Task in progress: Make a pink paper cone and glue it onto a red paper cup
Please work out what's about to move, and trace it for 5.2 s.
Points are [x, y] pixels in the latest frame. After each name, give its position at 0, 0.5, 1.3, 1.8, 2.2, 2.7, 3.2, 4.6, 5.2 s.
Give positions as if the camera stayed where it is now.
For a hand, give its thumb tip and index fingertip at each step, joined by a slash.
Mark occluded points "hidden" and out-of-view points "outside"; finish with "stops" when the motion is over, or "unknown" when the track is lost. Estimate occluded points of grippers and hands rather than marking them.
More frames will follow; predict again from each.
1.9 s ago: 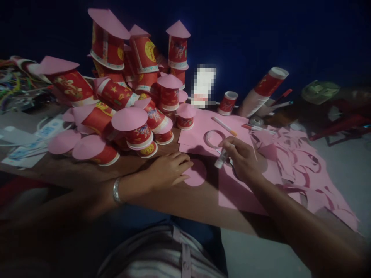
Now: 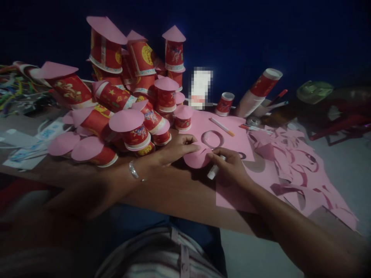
white glue tube: [216, 169] [216, 169] [216, 156] [214, 150] [210, 149] [200, 146] [201, 143] [200, 143] [198, 145]
left hand: [202, 148]/[195, 150] [205, 151]/[198, 153] [196, 149]/[195, 140] [196, 153]/[198, 142] [188, 163]/[189, 161] [186, 165]/[182, 166] stops
right hand: [207, 154]/[210, 160] [206, 152]/[209, 158] [216, 145]/[219, 149] [211, 151]/[215, 145] [207, 149]/[207, 140] [197, 147]/[194, 146] [198, 145]/[196, 144] [197, 143]/[196, 143] [195, 146]/[193, 147]

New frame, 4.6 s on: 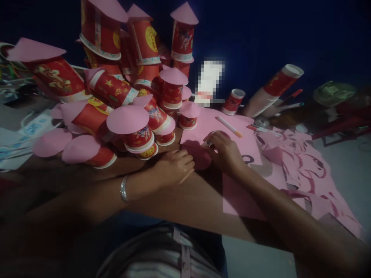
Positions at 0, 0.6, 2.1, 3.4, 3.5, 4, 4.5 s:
white glue tube: [208, 144] [206, 146] [235, 138] [228, 149] [219, 150] [205, 149] [208, 143]
left hand: [192, 168]/[189, 168] [191, 168]/[187, 169] [200, 166]/[200, 149] [194, 166]/[196, 163] [193, 169]/[195, 165] [193, 170]/[190, 169] [193, 169]/[192, 167]
right hand: [205, 144]/[203, 144] [202, 148]/[200, 149] [240, 138]/[238, 138] [225, 150]/[225, 147] [216, 151]/[215, 149] [202, 152]/[200, 150] [205, 144]/[204, 145]

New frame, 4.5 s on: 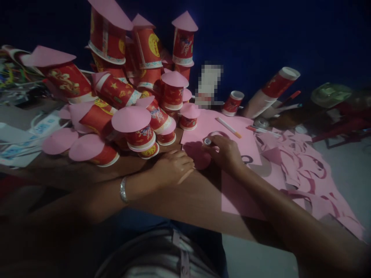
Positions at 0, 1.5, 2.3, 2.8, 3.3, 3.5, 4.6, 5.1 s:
white glue tube: [207, 143] hidden hidden [262, 134] [234, 146] [209, 147] [212, 143] [211, 140]
right hand: [205, 144]/[204, 144] [226, 106]/[222, 91] [228, 82]/[220, 71] [246, 132]/[246, 126] [230, 145]/[230, 144] [204, 148]/[203, 150] [211, 142]/[210, 143] [208, 139]/[208, 140]

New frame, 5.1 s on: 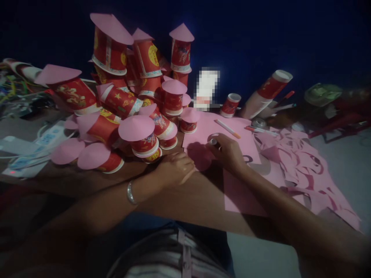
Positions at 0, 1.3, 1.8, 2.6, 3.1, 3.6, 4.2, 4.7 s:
pink paper circle cone: [201, 159] [208, 164] [208, 164] [203, 160] [202, 161] [208, 156] [212, 150] [213, 156]
white glue tube: [212, 143] [235, 161] [235, 166] [228, 142] [235, 146] [241, 147] stops
left hand: [194, 169]/[192, 169] [218, 146]/[208, 151] [222, 161]/[218, 155] [203, 156]/[198, 142] [199, 164]/[200, 145] [213, 159]/[206, 141] [211, 145]/[204, 146] [209, 147]/[202, 151]
right hand: [209, 142]/[209, 143] [216, 156]/[219, 146] [214, 162]/[208, 155] [233, 142]/[228, 141] [217, 154]/[214, 147] [212, 158]/[214, 158] [222, 149]/[220, 150] [221, 154]/[222, 157]

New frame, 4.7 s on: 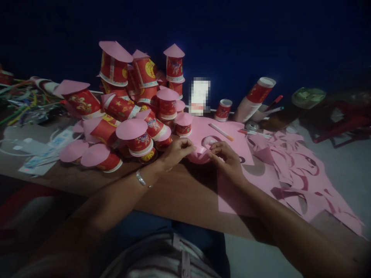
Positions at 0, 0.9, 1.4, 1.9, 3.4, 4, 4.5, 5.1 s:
left hand: [198, 147]/[193, 151] [202, 153]/[198, 156] [203, 154]/[198, 155] [203, 155]/[198, 155] [203, 162]/[198, 160] [204, 157]/[202, 158] [201, 154]/[197, 156] [202, 157]/[198, 157]
right hand: [208, 153]/[211, 157] [205, 155]/[210, 158] [205, 156]/[210, 149] [207, 155]/[211, 148] [204, 158]/[206, 151] [208, 152]/[209, 159] [211, 149]/[209, 156] [202, 164]/[198, 160]

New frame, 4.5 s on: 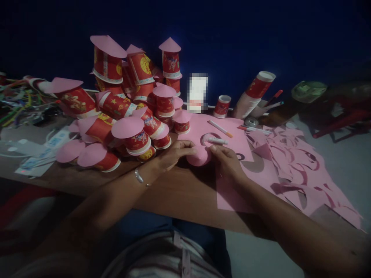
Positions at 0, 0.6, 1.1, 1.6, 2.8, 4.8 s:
left hand: [200, 151]/[195, 153] [200, 154]/[196, 155] [199, 153]/[197, 154] [198, 153]/[197, 153] [194, 144]/[191, 146] [194, 146]/[198, 145]
right hand: [209, 146]/[207, 153] [200, 162]/[197, 158] [202, 159]/[202, 158] [201, 159]/[200, 159] [205, 151]/[204, 156] [211, 147]/[206, 152]

